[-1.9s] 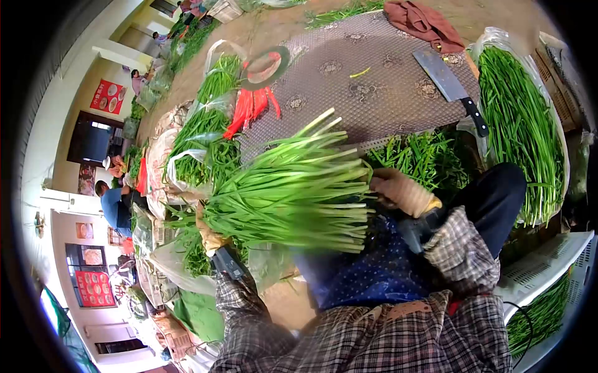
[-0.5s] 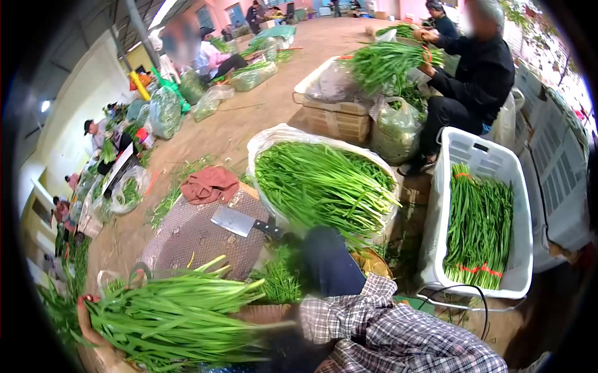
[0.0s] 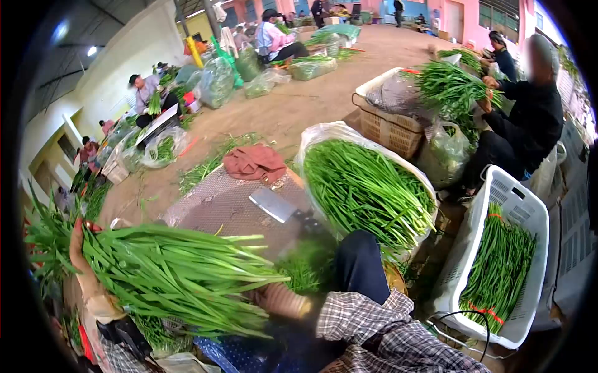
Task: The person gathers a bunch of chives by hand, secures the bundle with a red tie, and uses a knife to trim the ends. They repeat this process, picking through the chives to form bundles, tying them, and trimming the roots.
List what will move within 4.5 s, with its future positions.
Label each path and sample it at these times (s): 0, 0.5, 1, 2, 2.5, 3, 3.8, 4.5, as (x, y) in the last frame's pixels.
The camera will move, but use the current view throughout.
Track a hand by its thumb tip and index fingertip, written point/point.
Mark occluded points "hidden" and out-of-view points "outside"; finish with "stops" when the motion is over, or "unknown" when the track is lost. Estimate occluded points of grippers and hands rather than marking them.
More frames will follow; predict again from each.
bunch of chives: (163, 275) (153, 261) (140, 245) (154, 226) (151, 217) stops
left hand: (76, 218)/(84, 220) (74, 206)/(81, 198) (78, 191)/(89, 177) (78, 176)/(82, 164) (84, 178)/(81, 163) (90, 182)/(83, 165) (91, 185)/(79, 169) (85, 195)/(78, 175)
right hand: (251, 293)/(240, 281) (262, 296)/(251, 275) (253, 293)/(241, 279) (250, 257)/(247, 258) (221, 279)/(219, 266) (247, 260)/(245, 257) (262, 313)/(264, 306) (265, 308)/(265, 298)

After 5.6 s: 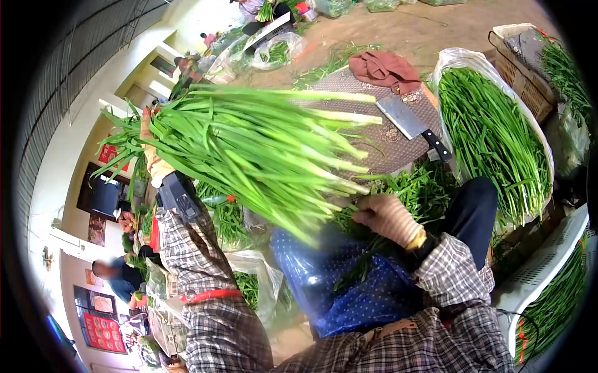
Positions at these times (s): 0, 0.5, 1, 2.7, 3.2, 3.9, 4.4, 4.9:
bunch of chives: (243, 145) (237, 164) (235, 188) (274, 163) (317, 253) (341, 252) (371, 279) (372, 281)
left hand: (145, 110)/(157, 105) (129, 135)/(136, 138) (111, 169)/(118, 169) (225, 156)/(219, 143) (271, 319)/(281, 307) (358, 205)/(351, 189) (397, 243)/(375, 202) (393, 262)/(369, 211)
right hand: (359, 215)/(360, 206) (358, 219)/(360, 208) (347, 189)/(346, 176) (389, 181)/(341, 193) (389, 178)/(361, 178) (359, 186)/(348, 188) (372, 200)/(375, 178) (390, 198)/(392, 179)

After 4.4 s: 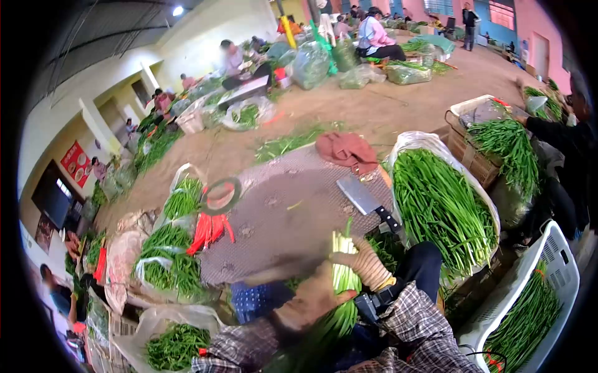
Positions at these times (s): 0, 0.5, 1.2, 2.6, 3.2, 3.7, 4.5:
bunch of chives: (332, 322) (334, 322) (312, 292) (230, 315) (172, 264) (274, 216) (272, 218)
red tie: hidden hidden hidden (219, 240) (290, 205) (308, 212) (308, 212)
black-handled cleaver: (367, 200) (367, 200) (367, 200) (367, 200) (367, 200) (367, 200) (379, 206)
left hand: (354, 291)/(333, 259) (351, 305)/(329, 264) (290, 285)/(312, 240) (205, 322)/(220, 281) (118, 234)/(136, 200) (313, 221)/(312, 195) (311, 221)/(305, 184)
right hand: (332, 255)/(334, 239) (348, 252)/(349, 239) (265, 258)/(262, 224) (242, 250)/(229, 236) (327, 235)/(323, 230) (325, 241)/(321, 234) (395, 231)/(406, 209)

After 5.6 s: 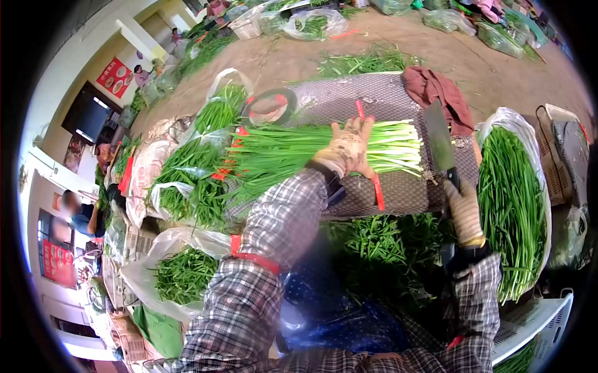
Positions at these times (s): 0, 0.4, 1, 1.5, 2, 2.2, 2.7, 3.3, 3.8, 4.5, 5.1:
bunch of chives: (313, 151) (315, 150) (316, 150) (317, 146) (330, 145) (321, 148) stops
black-handled cleaver: (442, 147) (470, 167) stops
bunch of chives: hidden hidden hidden hidden hidden hidden (517, 236) (523, 236) (503, 241) (516, 251) (511, 247)
left hand: (374, 175)/(367, 118) (370, 173)/(360, 117) (369, 170)/(356, 116) (370, 164)/(367, 123) (378, 183)/(393, 120) (485, 250)/(505, 204) (505, 284)/(510, 263) (517, 272)/(504, 265) (496, 271)/(486, 269) (509, 286)/(504, 287) (502, 281)/(494, 280)
right hand: (444, 178)/(443, 172) (425, 139)/(429, 133) (418, 132)/(420, 136) (414, 166)/(413, 162) (529, 294)/(540, 284) (511, 285)/(543, 269) (517, 277)/(531, 267) (507, 287)/(518, 282) (529, 287)/(535, 281) (503, 284)/(511, 274) (513, 294)/(519, 290)

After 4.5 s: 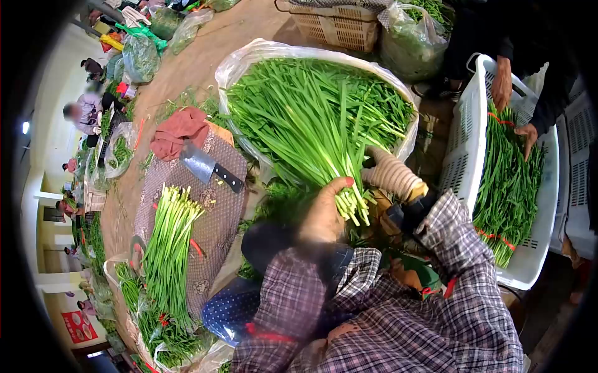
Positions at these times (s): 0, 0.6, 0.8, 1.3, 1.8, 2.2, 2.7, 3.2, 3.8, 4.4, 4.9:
bunch of chives: (318, 149) (319, 147) (316, 145) (312, 142) (306, 139) (181, 190) (166, 214) (162, 232) (221, 238) (231, 247) (99, 237)
left hand: (351, 178)/(356, 178) (345, 179)/(347, 181) (353, 193)/(345, 179) (342, 181)/(352, 179) (337, 179)/(353, 175) (192, 273)/(219, 229) (193, 274)/(207, 248) (188, 282)/(204, 264) (260, 325)/(267, 311) (242, 273)/(229, 236) (91, 240)/(95, 213)
right hand: (361, 170)/(366, 149) (372, 173)/(377, 158) (356, 181)/(355, 169) (373, 158)/(370, 153) (358, 146)/(354, 119) (342, 139)/(348, 107) (234, 180)/(230, 156) (230, 244)/(221, 209) (241, 229)/(230, 231) (225, 235)/(230, 221) (68, 223)/(59, 186)

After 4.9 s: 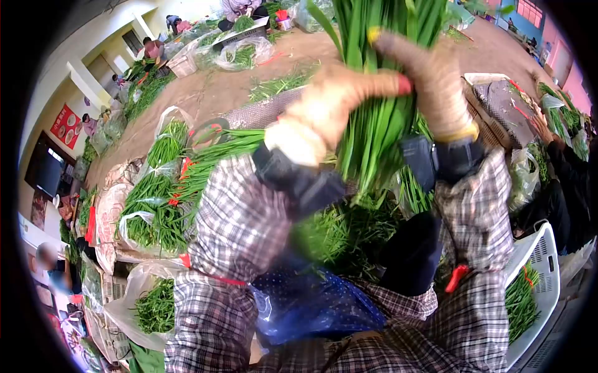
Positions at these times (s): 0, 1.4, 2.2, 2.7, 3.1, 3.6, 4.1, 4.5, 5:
bunch of chives: (378, 93) (375, 66) (198, 141) (197, 144) (209, 133) (216, 125) (229, 120) (231, 112) (232, 88)
left hand: (399, 91)/(399, 84) (371, 46)/(374, 45) (128, 77)/(133, 79) (126, 83)/(133, 82) (139, 73)/(144, 75) (131, 70)/(136, 68) (139, 54)/(143, 55) (143, 49)/(147, 48) (154, 20)/(158, 22)
right hand: (380, 51)/(386, 28) (356, 53)/(370, 12) (340, 245)/(339, 210) (334, 239)/(333, 227) (303, 192)/(306, 175) (328, 248)/(331, 217) (321, 207)/(309, 199) (332, 216)/(343, 193) (324, 170)/(316, 163)

